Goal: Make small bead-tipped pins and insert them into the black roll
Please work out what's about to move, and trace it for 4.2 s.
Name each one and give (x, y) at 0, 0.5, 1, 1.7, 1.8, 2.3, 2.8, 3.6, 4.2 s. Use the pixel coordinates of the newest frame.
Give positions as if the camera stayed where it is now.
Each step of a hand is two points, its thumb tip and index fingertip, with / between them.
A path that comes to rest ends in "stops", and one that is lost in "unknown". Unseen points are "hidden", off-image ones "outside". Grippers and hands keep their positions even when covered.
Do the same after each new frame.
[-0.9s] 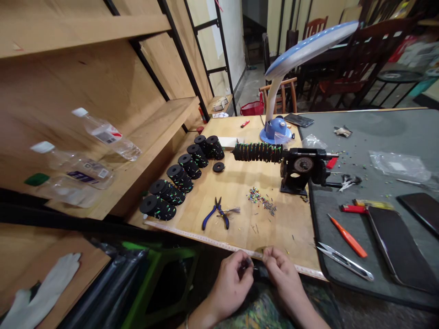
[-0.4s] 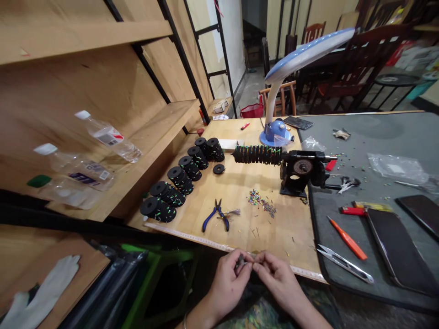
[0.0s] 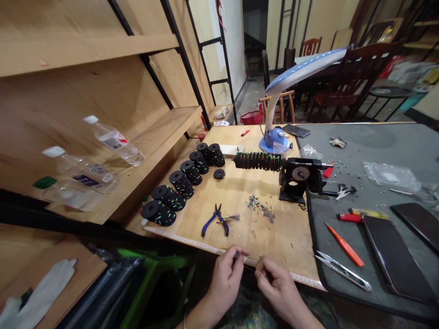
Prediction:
small bundle of metal pins with brass-colored end: (240, 259) (242, 256) (250, 254) (234, 251) (215, 233) (207, 214) (202, 200) stops
small bundle of gray metal pins: (234, 218) (234, 218) (234, 218) (234, 218) (234, 218) (234, 218) (240, 217) (216, 221) (252, 260)
left hand: (242, 253)/(247, 256) (242, 251)/(248, 252) (255, 253)/(256, 255) (239, 243)/(239, 249) (224, 229)/(226, 232) (216, 209)/(219, 206) (236, 214)/(237, 214) (222, 220)/(216, 223) (259, 262)/(250, 268)
right hand: (259, 272)/(263, 282) (266, 256)/(267, 265) (263, 257)/(265, 268) (249, 252)/(251, 261) (253, 247)/(257, 259) (269, 242)/(268, 253) (274, 244)/(273, 256) (267, 248)/(267, 259) (257, 257)/(257, 266)

